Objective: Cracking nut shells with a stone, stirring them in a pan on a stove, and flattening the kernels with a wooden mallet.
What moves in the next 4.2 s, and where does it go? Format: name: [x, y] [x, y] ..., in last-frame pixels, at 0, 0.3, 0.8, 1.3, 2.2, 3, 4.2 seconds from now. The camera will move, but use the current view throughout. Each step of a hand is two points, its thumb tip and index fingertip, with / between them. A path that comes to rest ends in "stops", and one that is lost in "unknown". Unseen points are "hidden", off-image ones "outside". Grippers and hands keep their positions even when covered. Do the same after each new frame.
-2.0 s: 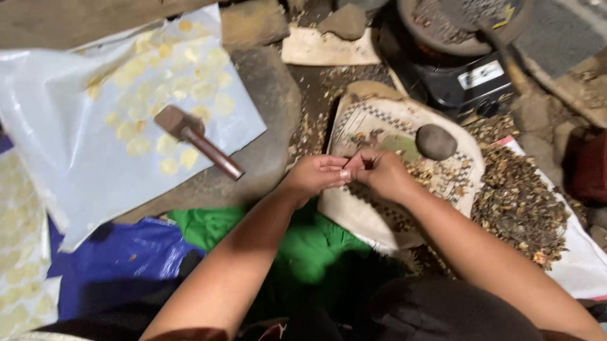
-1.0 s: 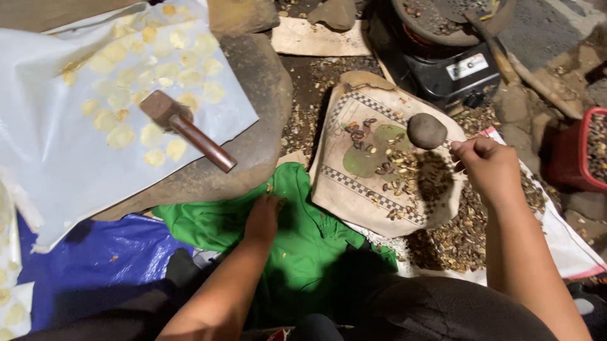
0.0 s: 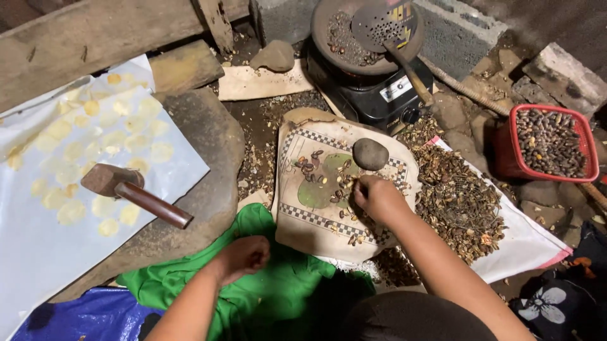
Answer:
handful of pale shelled kernels: hidden hidden [332, 215] [331, 204] [328, 187] [310, 202] [281, 211]
left hand: [265, 249]/[263, 255] [308, 213]/[311, 233] [346, 220]/[345, 212] [326, 209]/[337, 209] [329, 195]/[330, 193] [308, 189]/[315, 194] [295, 179]/[306, 173]
right hand: [358, 192]/[360, 188] [357, 188]/[354, 181] [345, 212]/[348, 224] [378, 179]/[382, 175] [352, 181]/[351, 181] [353, 177]/[347, 172] [299, 210]/[283, 194]

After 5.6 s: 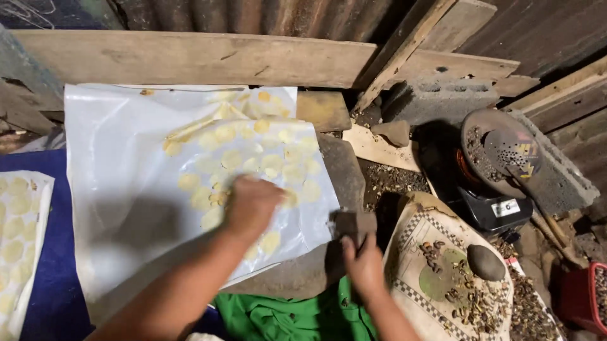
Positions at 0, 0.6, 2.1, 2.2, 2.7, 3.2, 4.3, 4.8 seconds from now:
wooden-handled mallet: [357, 231] [342, 209] [347, 218] [346, 214] [350, 208] [360, 196] [380, 205] [340, 206]
white plastic sheet with flattened kernels: [194, 185] [194, 185] [205, 187] [202, 185] [185, 194] stops
left hand: [275, 200]/[282, 197] [245, 198]/[243, 186] [246, 208]/[238, 187] [244, 207]/[240, 190] [236, 195]/[237, 189] [298, 211]/[298, 210] [301, 212]/[309, 198] [237, 218]/[237, 211]
right hand: [350, 235]/[367, 230] [334, 212]/[349, 209] [339, 227]/[359, 217] [339, 225]/[359, 215] [346, 213]/[364, 207] [348, 214]/[366, 213] [363, 221]/[373, 220] [320, 226]/[340, 217]

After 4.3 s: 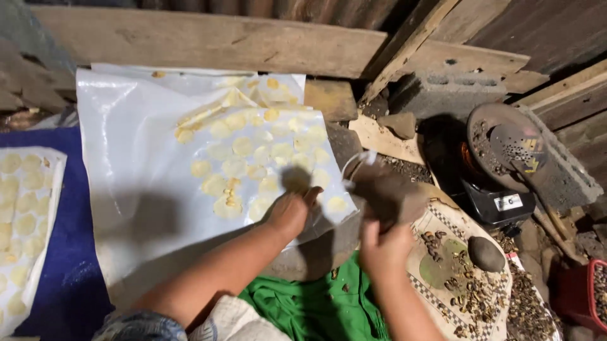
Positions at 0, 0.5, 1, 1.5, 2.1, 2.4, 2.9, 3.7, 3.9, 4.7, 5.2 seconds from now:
wooden-handled mallet: [387, 199] [348, 198] [326, 205] [304, 206] [314, 188] [345, 208] [300, 206] [321, 215] [317, 203] [281, 193] [295, 189]
white plastic sheet with flattened kernels: [209, 166] [209, 166] [209, 166] [209, 166] [209, 166] [209, 166] [209, 178] [245, 159] stops
left hand: [308, 203]/[317, 190] [248, 204]/[248, 197] [243, 200]/[240, 196] [258, 204]/[259, 187] [265, 202]/[269, 193] [280, 211]/[283, 191] [253, 223]/[252, 191] [254, 194]/[256, 184] [248, 208]/[250, 200] [239, 209]/[239, 201] [251, 207]/[247, 203]
right hand: [369, 213]/[379, 213] [327, 217]/[347, 210] [321, 218]/[341, 208] [303, 221]/[322, 208] [309, 208]/[326, 200] [327, 221]/[336, 208] [299, 220]/[318, 218] [311, 230]/[333, 224] [312, 221]/[333, 212] [276, 212]/[298, 205] [290, 212]/[310, 204]

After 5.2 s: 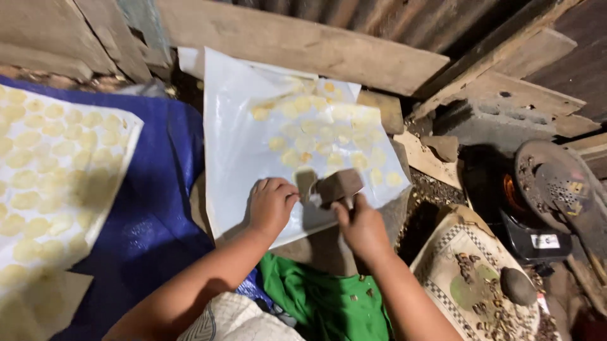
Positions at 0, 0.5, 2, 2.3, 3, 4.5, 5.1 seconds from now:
wooden-handled mallet: [340, 189] [323, 187] [370, 230] [369, 203] [371, 225] stops
white plastic sheet with flattened kernels: [296, 152] [296, 152] [197, 212] [198, 230] [171, 214] [138, 118] [218, 174]
left hand: [297, 198]/[295, 194] [284, 191]/[278, 180] [36, 269]/[39, 262] outside/[19, 339] [276, 222]/[288, 196] [143, 138]/[138, 139] [206, 323]/[194, 310]
right hand: [337, 208]/[354, 204] [324, 202]/[341, 197] [362, 239]/[380, 236] [359, 213]/[378, 211] [334, 281]/[342, 268] [290, 284]/[298, 282] [307, 212]/[296, 209]

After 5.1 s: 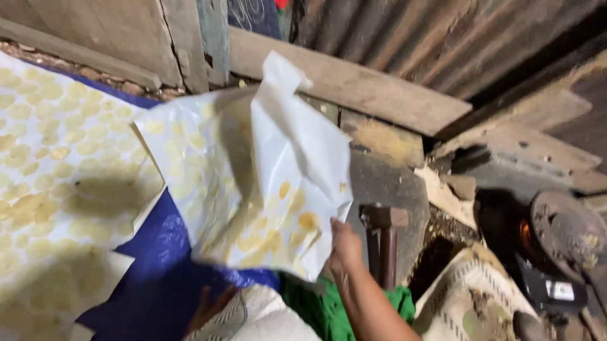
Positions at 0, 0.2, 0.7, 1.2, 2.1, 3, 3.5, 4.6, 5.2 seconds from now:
wooden-handled mallet: [387, 239] [387, 239] [387, 239] [387, 239] [387, 239] [368, 197] [351, 203] stops
white plastic sheet with flattened kernels: [256, 175] [268, 187] [218, 216] [209, 190] [304, 234] [464, 252] stops
perforated metal spatula: [583, 256] [583, 256] [583, 256] [583, 256] [583, 256] [583, 256] [583, 256] [576, 279] outside
left hand: [223, 313]/[216, 298] [257, 295]/[258, 274] [267, 285]/[249, 267] [201, 144]/[189, 148] [298, 230]/[296, 193] [307, 196]/[299, 167] [274, 191]/[273, 158] outside/[422, 322] [413, 340]/[417, 322]
right hand: [332, 219]/[321, 216] [333, 209]/[323, 201] [317, 251]/[320, 224] [279, 264]/[273, 225] [362, 301]/[378, 308] [363, 211]/[374, 206] [379, 228]/[385, 220] [592, 318]/[588, 310] outside

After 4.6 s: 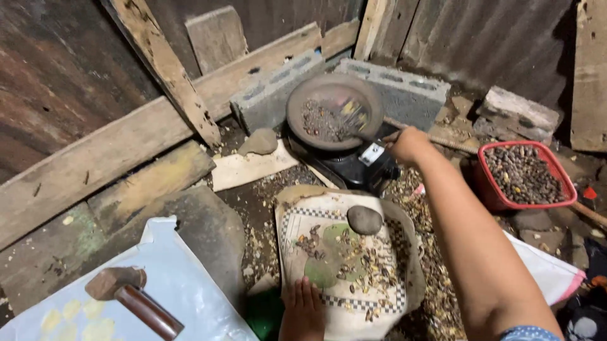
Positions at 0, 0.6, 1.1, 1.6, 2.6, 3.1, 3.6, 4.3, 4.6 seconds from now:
round dark cracking stone: [364, 220] [364, 220] [364, 220] [364, 220] [336, 243] [343, 245] [339, 233] stops
perforated metal spatula: [358, 128] [350, 103] [351, 112] [339, 125] stops
left hand: [320, 306]/[311, 285] [315, 308]/[309, 288] [313, 307]/[307, 283] [311, 276]/[301, 229] [312, 250]/[312, 241] [320, 253]/[318, 246] [307, 251]/[309, 241] [308, 257]/[308, 246] [306, 255]/[307, 246]
right hand: [390, 146]/[385, 140] [388, 150]/[382, 133] [383, 152]/[382, 138] [326, 284]/[328, 261] [328, 258]/[328, 234] [333, 255]/[338, 234] [330, 239]/[337, 224] [326, 241]/[330, 222] [328, 240]/[332, 221]

